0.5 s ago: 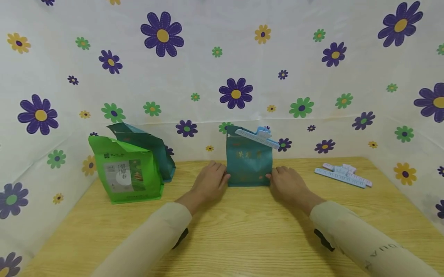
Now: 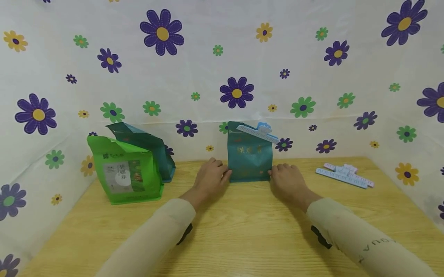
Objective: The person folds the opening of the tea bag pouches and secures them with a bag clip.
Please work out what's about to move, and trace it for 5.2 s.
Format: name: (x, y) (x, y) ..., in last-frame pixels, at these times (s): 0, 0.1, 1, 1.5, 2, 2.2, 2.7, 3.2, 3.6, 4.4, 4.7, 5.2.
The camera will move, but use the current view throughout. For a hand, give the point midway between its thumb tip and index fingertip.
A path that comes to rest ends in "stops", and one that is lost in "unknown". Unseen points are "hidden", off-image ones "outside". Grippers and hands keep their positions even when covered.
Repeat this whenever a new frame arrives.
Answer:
left hand: (222, 170) (222, 170) (221, 165) (221, 164) (219, 167) (217, 168) (213, 173) (203, 175) (196, 179) (170, 191) (163, 191) (150, 190)
right hand: (262, 172) (262, 172) (261, 167) (260, 166) (263, 171) (266, 173) (274, 176) (285, 179) (292, 178) (276, 179) (266, 178) (254, 177)

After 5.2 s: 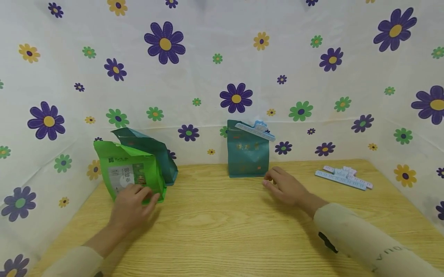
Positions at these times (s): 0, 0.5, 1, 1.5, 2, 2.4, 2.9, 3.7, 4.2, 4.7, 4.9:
bright green tea pouch: (132, 173) (132, 173) (132, 173) (132, 173) (135, 177) (137, 177) (143, 180) (165, 180) (172, 180) (176, 179) (179, 179)
left hand: (153, 193) (143, 193) (130, 193) (111, 191) (116, 197) (121, 190) (123, 193) (143, 189) (150, 187) stops
right hand: (254, 179) (239, 181) (226, 184) (211, 192) (208, 193) (207, 193) (205, 192) (198, 188) (194, 188) (198, 189) (200, 189)

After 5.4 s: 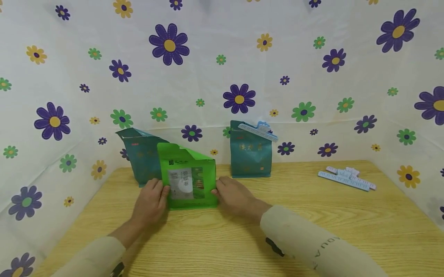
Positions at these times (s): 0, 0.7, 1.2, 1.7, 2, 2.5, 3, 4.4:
bright green tea pouch: (189, 178) (202, 176) (212, 176) (216, 175) (220, 175) (231, 175) (243, 174) (249, 173)
left hand: (164, 187) (176, 185) (185, 185) (190, 184) (194, 184) (203, 183) (215, 183) (221, 139)
right hand: (209, 188) (221, 186) (230, 185) (234, 185) (238, 185) (247, 186) (258, 186) (270, 148)

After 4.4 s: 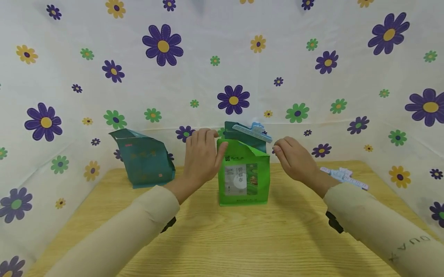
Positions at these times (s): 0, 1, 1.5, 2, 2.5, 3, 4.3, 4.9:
light blue bag clip: (342, 178) (342, 178) (342, 178) (342, 178) (334, 177) (330, 178) (308, 157) (299, 165)
left hand: (215, 140) (240, 150) (242, 152) stops
right hand: (264, 149) (255, 161) (285, 144) (312, 153) (324, 174) (321, 175) (301, 155) (292, 160)

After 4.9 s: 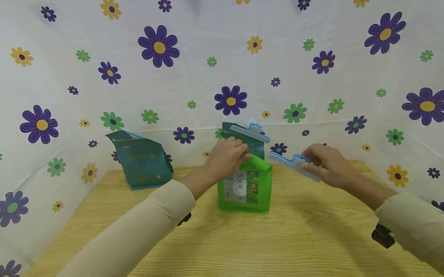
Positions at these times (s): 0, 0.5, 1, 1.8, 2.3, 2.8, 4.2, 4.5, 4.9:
bright green tea pouch: (245, 181) (244, 180) (244, 180) (245, 180) (244, 180) (244, 179) (246, 173) (246, 170) (245, 165)
light blue bag clip: (296, 165) (286, 168) (276, 166) (260, 159) (259, 157) (259, 159) (260, 151) (259, 148) (258, 144)
left hand: (241, 154) (240, 155) (240, 155) (240, 154) (241, 154) (226, 151) (218, 188) (217, 187) (216, 184)
right hand: (290, 160) (281, 162) (272, 161) (254, 155) (254, 154) (258, 164) (258, 187) stops

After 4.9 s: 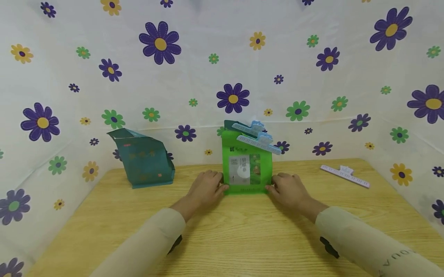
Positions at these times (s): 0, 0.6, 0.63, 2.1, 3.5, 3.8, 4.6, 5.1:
left hand: (218, 182) (214, 187) (214, 187) (192, 185) (144, 182) (136, 179) (130, 173) (130, 174)
right hand: (260, 185) (261, 185) (262, 185) (294, 189) (317, 181) (332, 178) (342, 183) (342, 182)

